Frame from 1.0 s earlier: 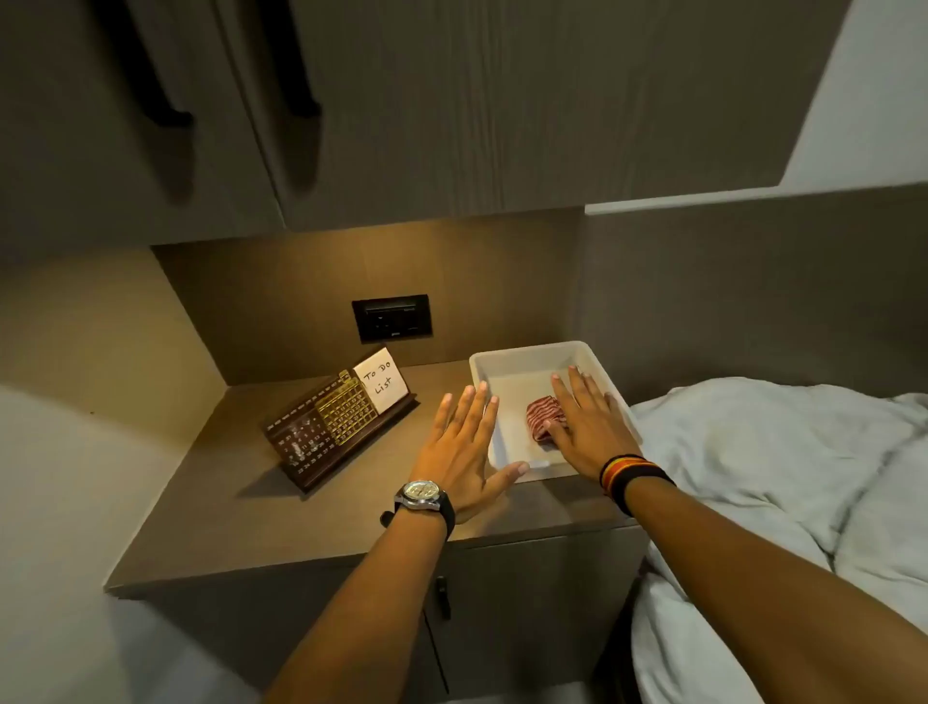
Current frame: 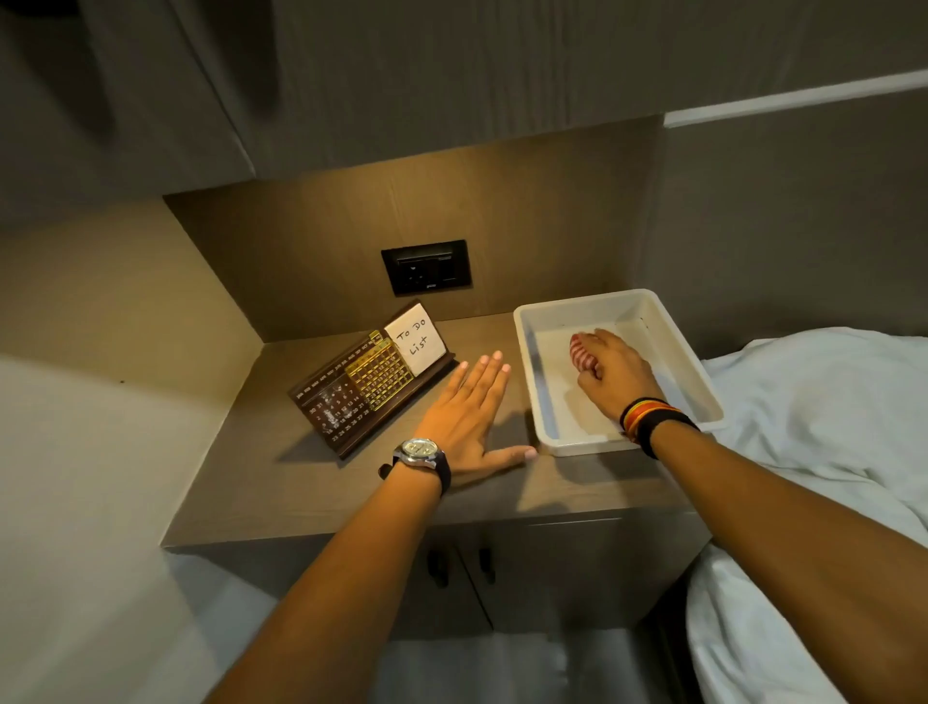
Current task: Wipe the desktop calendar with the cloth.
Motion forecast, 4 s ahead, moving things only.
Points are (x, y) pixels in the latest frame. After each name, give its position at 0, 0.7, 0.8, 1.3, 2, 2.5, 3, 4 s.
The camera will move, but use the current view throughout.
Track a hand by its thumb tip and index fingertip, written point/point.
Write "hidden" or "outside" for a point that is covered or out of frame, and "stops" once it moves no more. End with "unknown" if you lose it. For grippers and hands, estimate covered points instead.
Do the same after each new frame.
red and white striped cloth: (584, 354) (364, 402) (351, 403) (344, 395) (349, 409) (366, 393) (335, 406) (384, 382)
left hand: (533, 447)/(504, 364) (305, 447)/(319, 338) (306, 446)/(329, 336) (325, 438)/(342, 340) (331, 448)/(345, 343) (340, 446)/(349, 344) (340, 437)/(345, 345) (349, 446)/(349, 342)
right hand: (586, 369)/(586, 333) (350, 419)/(378, 378) (339, 420)/(366, 380) (329, 409)/(356, 369) (348, 435)/(358, 389) (359, 416)/(379, 377) (336, 437)/(344, 389) (376, 404)/(394, 366)

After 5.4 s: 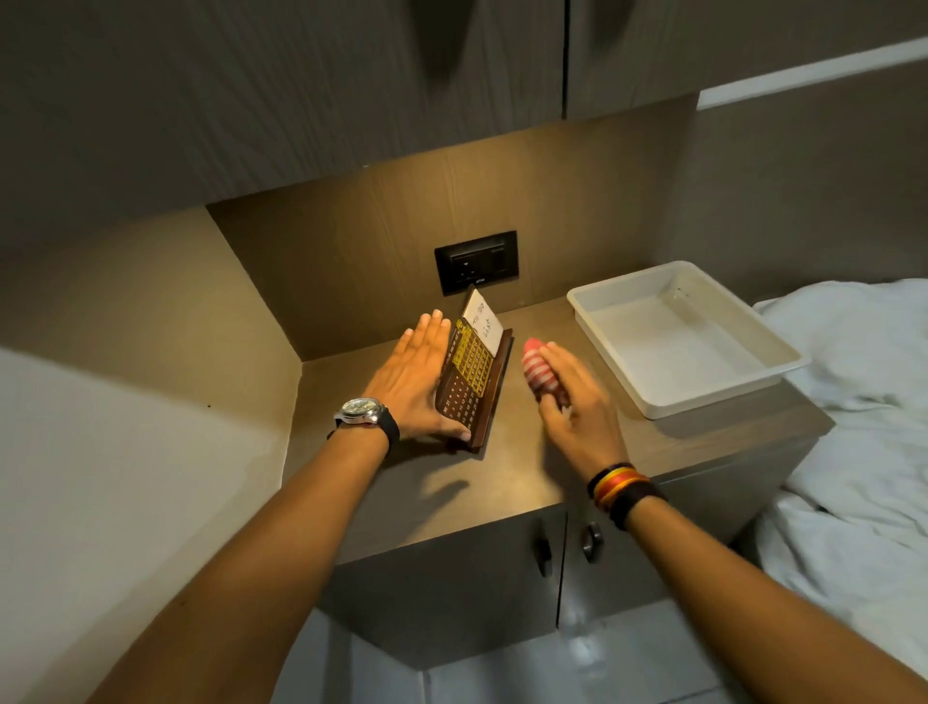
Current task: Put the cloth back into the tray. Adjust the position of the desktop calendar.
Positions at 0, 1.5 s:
red and white striped cloth: (541, 372) (659, 325)
left hand: (474, 435)/(444, 317) (485, 391)/(424, 417)
right hand: (545, 396)/(544, 347) (506, 326)/(502, 302)

